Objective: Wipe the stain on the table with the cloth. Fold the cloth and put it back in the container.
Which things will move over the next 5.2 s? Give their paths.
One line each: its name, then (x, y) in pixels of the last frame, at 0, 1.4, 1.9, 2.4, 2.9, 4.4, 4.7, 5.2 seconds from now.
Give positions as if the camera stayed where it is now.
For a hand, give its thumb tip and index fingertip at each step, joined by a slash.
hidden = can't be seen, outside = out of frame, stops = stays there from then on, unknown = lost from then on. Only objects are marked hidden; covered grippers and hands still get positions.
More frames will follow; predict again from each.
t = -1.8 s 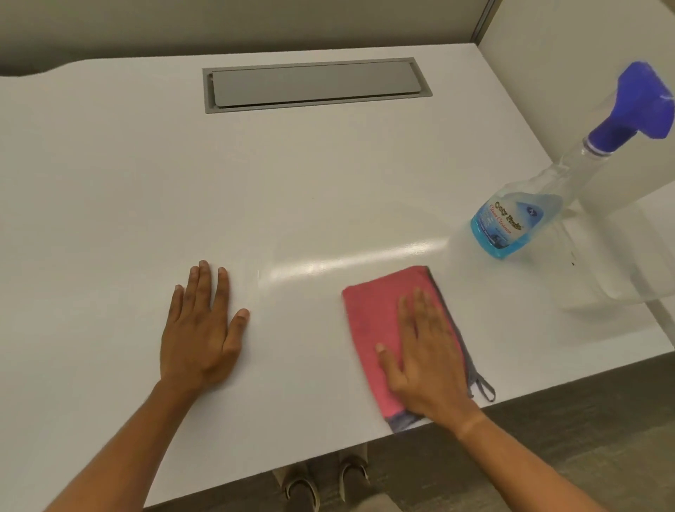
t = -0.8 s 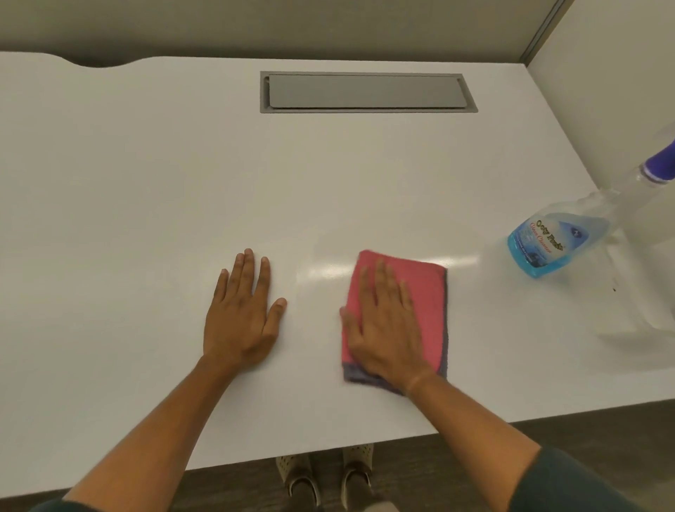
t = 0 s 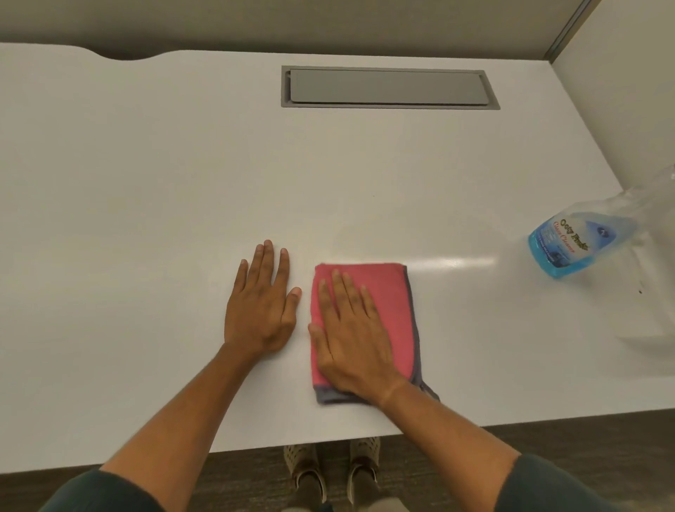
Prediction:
pink cloth with gray trim: (365, 333) (383, 325) (382, 324) (383, 325) (383, 325) (394, 304) (397, 304) (402, 299)
left hand: (295, 287)/(280, 247) (293, 291)/(276, 257) (331, 313)/(323, 297) (346, 312)/(335, 310) (349, 315)/(336, 317) (346, 291)/(346, 272) (347, 280)/(345, 268) (348, 272)/(341, 260)
right hand: (316, 315)/(328, 274) (355, 308)/(372, 267) (429, 313)/(439, 311) (412, 311)/(431, 319) (402, 315)/(427, 319) (440, 296)/(437, 273) (442, 290)/(441, 265) (455, 276)/(461, 267)

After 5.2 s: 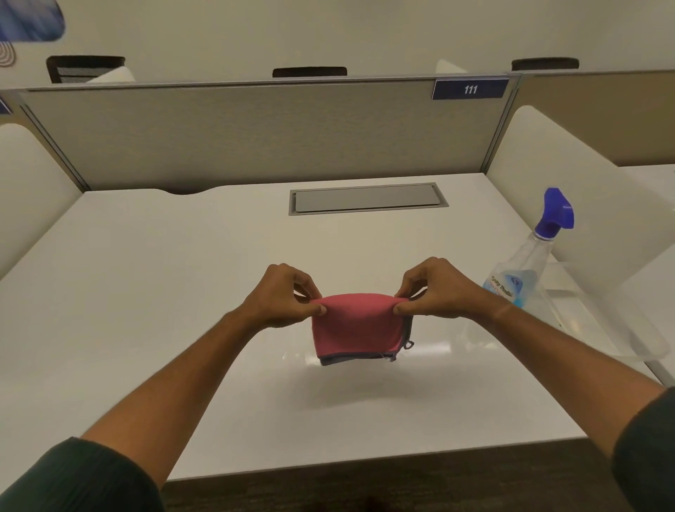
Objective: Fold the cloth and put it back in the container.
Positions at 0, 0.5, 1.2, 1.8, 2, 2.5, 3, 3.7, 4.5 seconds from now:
pink cloth with gray trim: (361, 326) (362, 330) (444, 370) (600, 386) (631, 366) (639, 310) (629, 329) (618, 341) (615, 334)
left hand: (324, 309)/(319, 302) (326, 308)/(322, 298) (410, 340)/(408, 331) (573, 353)/(566, 343) (601, 338)/(598, 330) (611, 287)/(609, 281) (601, 312)/(604, 307) (596, 338)/(595, 327) (633, 355)/(601, 292)
right hand: (395, 309)/(397, 302) (398, 309)/(396, 299) (495, 358)/(496, 346) (671, 378)/(665, 364) outside outside outside (666, 340)/(653, 329) (656, 345)/(649, 292)

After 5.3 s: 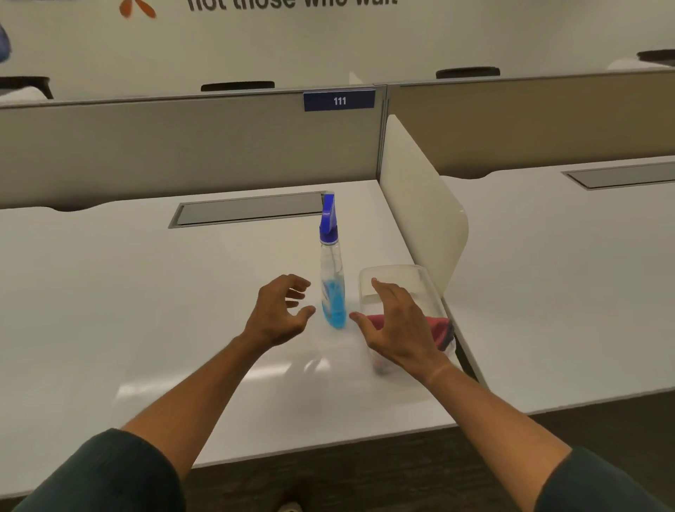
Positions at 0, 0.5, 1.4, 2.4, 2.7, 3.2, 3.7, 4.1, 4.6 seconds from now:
spray bottle with blue nozzle: (332, 272) (332, 272) (332, 271) (372, 228) (401, 234) (399, 258) (397, 269) stops
left hand: (316, 309)/(308, 286) (306, 289)/(310, 264) (322, 282)/(328, 265) (353, 248)/(350, 232) (386, 256)/(377, 244) (392, 277)/(377, 265) (390, 287)/(376, 276) (390, 291)/(375, 278) (396, 296)/(366, 252)
right hand: (351, 317)/(374, 283) (320, 298)/(348, 281) (321, 294)/(343, 282) (372, 253)/(383, 236) (404, 258)/(410, 241) (406, 276)/(404, 259) (404, 284)/(403, 267) (402, 287)/(403, 268) (398, 296)/(421, 257)

